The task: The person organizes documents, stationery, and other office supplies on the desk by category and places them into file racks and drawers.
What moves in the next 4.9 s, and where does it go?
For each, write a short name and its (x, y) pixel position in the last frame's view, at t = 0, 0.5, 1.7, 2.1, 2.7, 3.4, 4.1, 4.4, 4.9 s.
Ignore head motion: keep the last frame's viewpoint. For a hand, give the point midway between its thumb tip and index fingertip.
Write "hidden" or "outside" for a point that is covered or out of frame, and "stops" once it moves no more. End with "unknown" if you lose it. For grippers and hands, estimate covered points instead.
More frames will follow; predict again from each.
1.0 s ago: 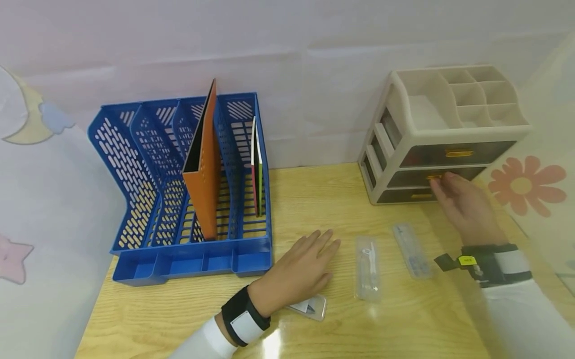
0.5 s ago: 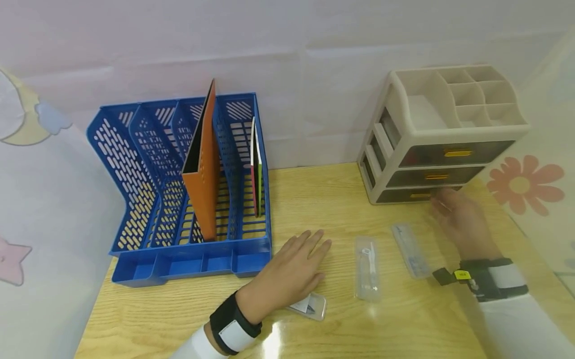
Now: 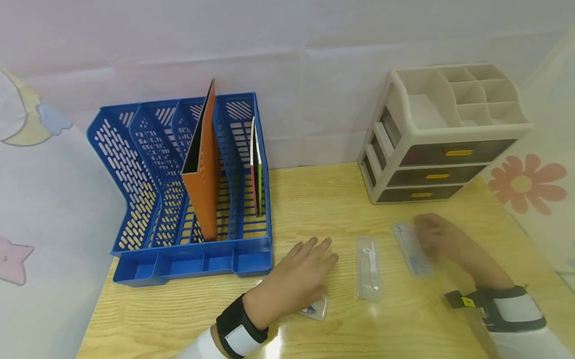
translucent gray drawer with yellow handle: (419, 194) (419, 194) (419, 194) (419, 194) (418, 194) (427, 206) (431, 215) stops
clear case with white compass: (369, 267) (369, 267) (349, 265) stops
clear case with blue compass: (411, 249) (406, 250) (366, 245) (361, 242) stops
left hand: (339, 275) (363, 287) (339, 280) (336, 277) (325, 281) (329, 283) (327, 281) (324, 281) (317, 297)

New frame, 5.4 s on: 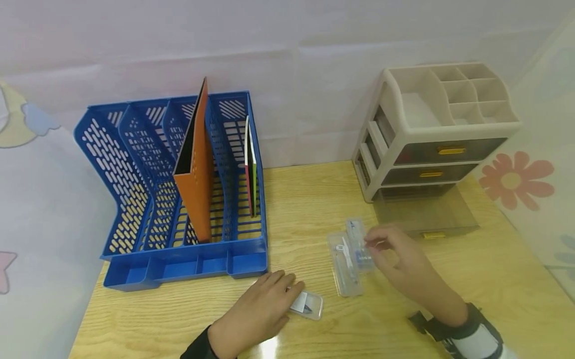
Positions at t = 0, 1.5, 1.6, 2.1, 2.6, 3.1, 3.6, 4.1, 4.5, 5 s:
clear compass case with red and white label: (304, 304) (310, 255) (311, 254) (322, 254) (368, 228) (419, 211) (401, 204) (395, 205) (391, 206) (393, 209)
left hand: (299, 300) (293, 256) (294, 255) (306, 254) (306, 255) (316, 274) (316, 278) (318, 279) (318, 279) (320, 270)
right hand: (375, 248) (328, 256) (330, 255) (338, 261) (389, 243) (438, 227) (419, 214) (403, 208) (402, 209) (409, 206)

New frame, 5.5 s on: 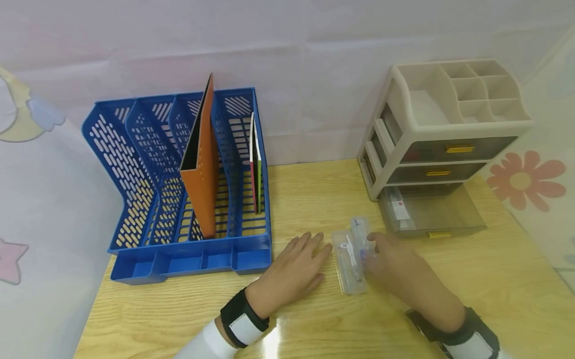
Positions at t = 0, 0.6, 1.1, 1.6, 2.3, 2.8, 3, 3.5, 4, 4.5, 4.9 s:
clear case with white compass: (349, 262) (346, 258) (334, 258) (336, 237) (324, 207) (319, 202) (322, 199) (355, 193) (402, 206) (437, 223) (443, 218)
left hand: (333, 263) (328, 258) (323, 248) (326, 237) (311, 216) (311, 212) (317, 216) (322, 220) (315, 229) (314, 246) (318, 259)
right hand: (372, 252) (356, 277) (363, 273) (358, 237) (351, 191) (333, 193) (339, 189) (371, 175) (420, 186) (446, 203) (448, 200)

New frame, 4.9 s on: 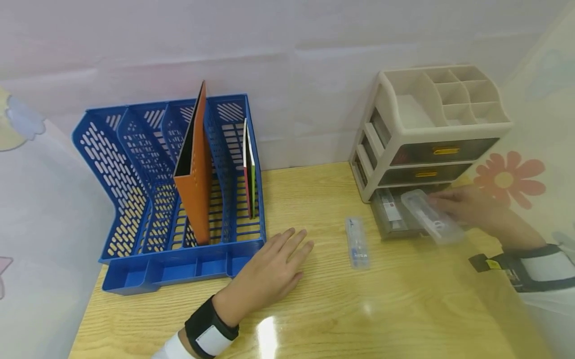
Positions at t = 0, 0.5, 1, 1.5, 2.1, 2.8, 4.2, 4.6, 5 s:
clear case with white compass: (432, 217) (421, 207) (411, 208) (405, 208) stops
clear case with blue compass: (358, 242) (358, 242) (358, 242) (358, 242) (358, 242) (354, 234) (330, 229) (323, 214) (319, 207)
left hand: (313, 261) (312, 272) (312, 274) (311, 269) (319, 250) (336, 241) (330, 234) (320, 224) (317, 218)
right hand: (436, 199) (430, 190) (422, 197) (417, 200) (395, 222) (363, 256) (345, 229) (348, 208) (337, 212)

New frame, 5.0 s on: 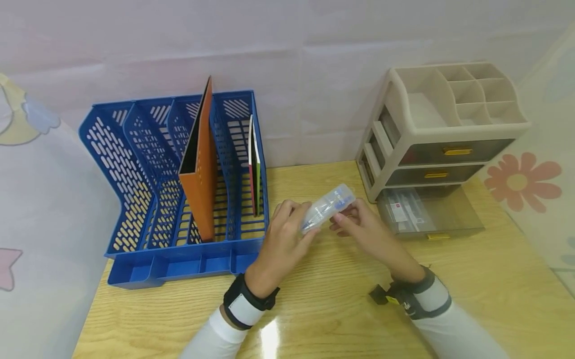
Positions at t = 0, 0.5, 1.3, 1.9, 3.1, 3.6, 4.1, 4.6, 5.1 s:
clear case with blue compass: (327, 208) (339, 206) (375, 217) (440, 222) (438, 208) (434, 209) stops
left hand: (323, 218) (334, 221) (331, 237) (322, 255) (319, 272) (324, 270) (327, 264) (337, 253) (339, 252)
right hand: (343, 212) (351, 201) (388, 206) (451, 211) (459, 200) (447, 198) (449, 205) (465, 223) (450, 245)

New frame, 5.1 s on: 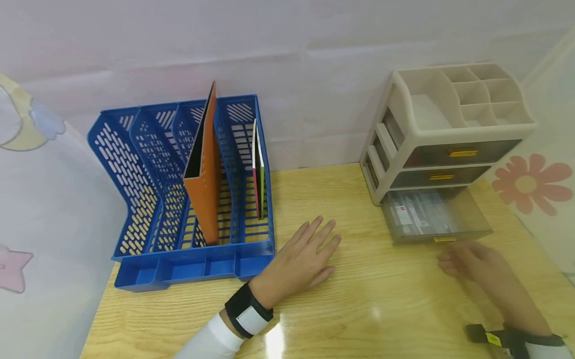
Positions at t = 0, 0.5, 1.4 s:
translucent gray drawer with yellow handle: (436, 216) (433, 212) (430, 206)
left hand: (343, 255) (339, 258) (331, 271)

